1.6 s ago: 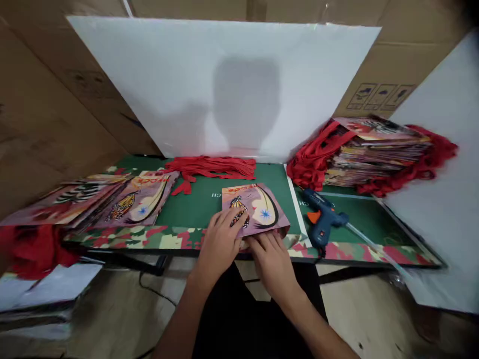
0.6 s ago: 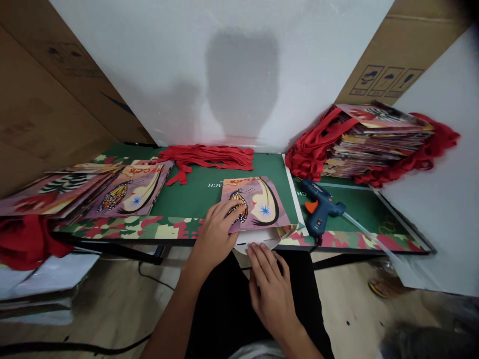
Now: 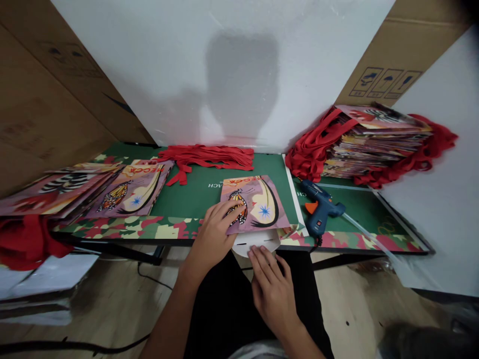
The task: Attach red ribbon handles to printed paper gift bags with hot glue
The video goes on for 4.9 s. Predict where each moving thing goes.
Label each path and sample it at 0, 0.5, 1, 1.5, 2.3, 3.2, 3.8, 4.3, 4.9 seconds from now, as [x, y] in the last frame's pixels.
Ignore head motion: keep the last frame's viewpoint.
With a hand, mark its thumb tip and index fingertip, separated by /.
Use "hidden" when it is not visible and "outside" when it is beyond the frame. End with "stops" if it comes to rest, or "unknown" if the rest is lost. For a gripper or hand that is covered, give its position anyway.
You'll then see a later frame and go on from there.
left hand: [231, 225]/[248, 209] [224, 232]/[236, 206] [234, 212]/[237, 197] [231, 193]/[236, 187] [243, 203]/[242, 193] [250, 221]/[246, 203] [247, 228]/[247, 208] [246, 225]/[245, 207] [250, 234]/[259, 221]
right hand: [259, 275]/[247, 253] [260, 252]/[250, 242] [232, 230]/[236, 232] [233, 225]/[234, 226] [274, 227]/[270, 221] [281, 232]/[270, 227] [266, 249]/[266, 229] stops

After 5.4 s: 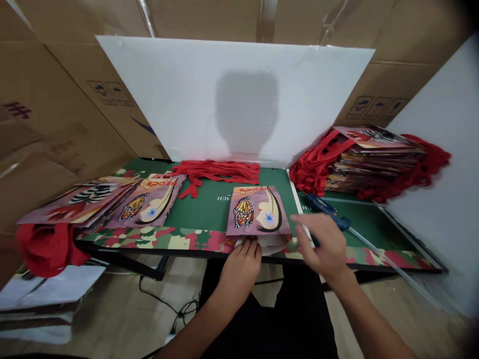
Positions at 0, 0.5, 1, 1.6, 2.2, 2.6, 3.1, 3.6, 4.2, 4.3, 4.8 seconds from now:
purple butterfly-print paper gift bag: [257, 214] [201, 217] [209, 228] [244, 211] [249, 205] [247, 200] [242, 202] [239, 202] [243, 200] [244, 200] [239, 200]
red ribbon handle: hidden hidden [250, 191] [275, 235] [267, 244] [264, 242] [261, 244] [265, 239] [264, 244] stops
left hand: [250, 257]/[258, 246] [174, 271]/[178, 265] [196, 243]/[184, 231] [251, 232]/[229, 217] [263, 233]/[240, 216] [262, 232]/[239, 216] [258, 233]/[236, 217] [259, 234]/[235, 215] [266, 239]/[241, 210] [266, 238]/[244, 212] [262, 236]/[247, 213]
right hand: [295, 224]/[286, 219] [250, 186]/[252, 182] [264, 187]/[266, 190] [270, 215]/[265, 225] [262, 226]/[259, 231] [260, 223]/[259, 230] [257, 225]/[255, 228] [259, 223]/[259, 230] [258, 227]/[259, 234] [259, 227]/[260, 235] [262, 231]/[268, 240]

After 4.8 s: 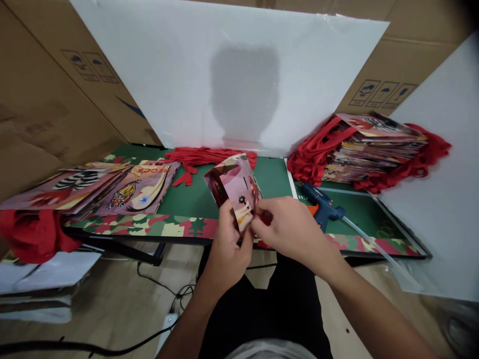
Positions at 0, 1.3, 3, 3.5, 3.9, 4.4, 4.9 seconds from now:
purple butterfly-print paper gift bag: [234, 187] [231, 190] [222, 176] [224, 186] [209, 189] [199, 195] [192, 198]
red ribbon handle: [261, 233] [270, 238] [312, 294] [252, 231] [241, 230] [239, 240] [233, 243]
left hand: [257, 224]/[242, 200] [249, 226]/[248, 222] [228, 211]/[230, 201] [231, 215]/[232, 194] [224, 215]/[222, 210] [222, 218]/[210, 203] [221, 221]/[207, 204]
right hand: [257, 219]/[263, 227] [250, 224]/[253, 217] unknown

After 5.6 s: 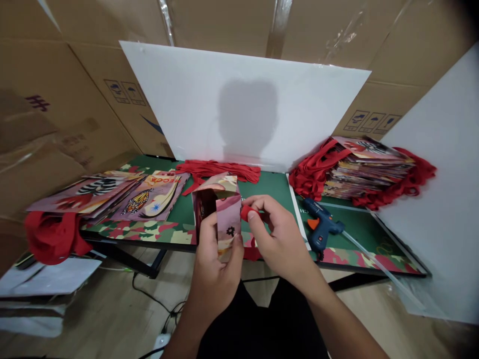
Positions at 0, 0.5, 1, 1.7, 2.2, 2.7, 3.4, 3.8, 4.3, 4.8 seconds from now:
red ribbon handle: [251, 247] [257, 252] [258, 248] [262, 228] [260, 234] [258, 226] [259, 231] [260, 233] [260, 241] [264, 251]
left hand: [241, 230]/[228, 213] [243, 231]/[230, 212] [245, 231]/[233, 212] [250, 235]/[235, 213] stops
right hand: [251, 213]/[252, 223] [250, 211]/[247, 220] [252, 210]/[249, 219] [255, 211]/[250, 218] [251, 217]/[242, 221] [251, 219]/[241, 217] [246, 219]/[240, 225] [249, 219]/[242, 220] [244, 217]/[244, 221] [241, 215]/[250, 211]

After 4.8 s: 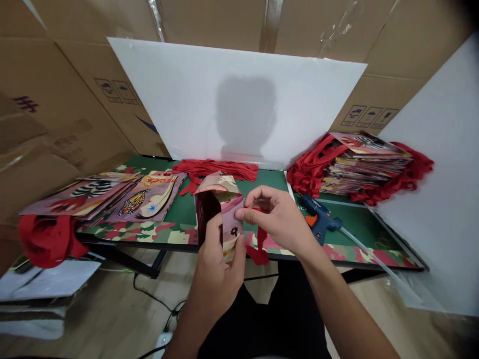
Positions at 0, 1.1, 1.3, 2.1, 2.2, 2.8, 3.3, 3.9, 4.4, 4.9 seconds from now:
purple butterfly-print paper gift bag: [219, 207] [224, 209] [226, 209] [236, 184] [237, 183] [238, 177] [245, 179] [245, 194] [243, 197] [242, 199]
red ribbon handle: [258, 249] [253, 248] [254, 243] [258, 250] [259, 248] [262, 231] [263, 223] [238, 226] [232, 233] [245, 249]
left hand: [242, 233]/[230, 212] [244, 231]/[233, 195] [245, 233]/[230, 198] [237, 205]/[252, 187] [237, 205]/[252, 187] [237, 197]/[253, 182] [242, 199]/[259, 188] [248, 205]/[267, 203] [243, 215]/[262, 215] [244, 216]/[264, 215]
right hand: [234, 214]/[244, 210] [241, 211]/[251, 211] [241, 210]/[253, 215] [269, 236]/[270, 248] [276, 236]/[272, 246] [274, 241]/[269, 244] [271, 241]/[266, 243] [270, 245]/[266, 243] [265, 225]/[266, 216] [257, 239]/[257, 241]

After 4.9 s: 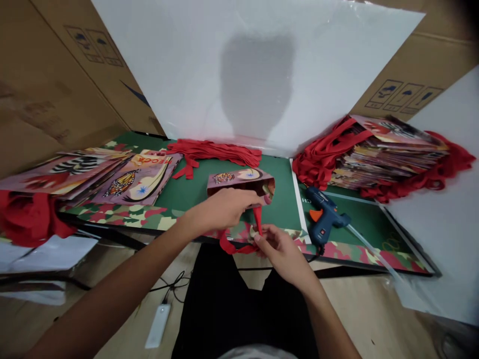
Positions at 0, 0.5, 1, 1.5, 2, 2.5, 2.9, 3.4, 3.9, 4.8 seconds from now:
red ribbon handle: [241, 243] [242, 246] [243, 246] [247, 248] [248, 250] stops
left hand: [242, 207]/[265, 208] [243, 218]/[257, 217] [227, 231]/[238, 222] [241, 243]/[240, 228] [243, 245]/[239, 224] [243, 242]/[238, 223] [242, 241]/[238, 221] [236, 240]/[234, 221] [234, 242]/[233, 223] [235, 225]/[241, 214]
right hand: [255, 234]/[254, 234] [263, 218]/[256, 215] [264, 220]/[257, 216] [261, 222]/[260, 220] [262, 225]/[260, 218] stops

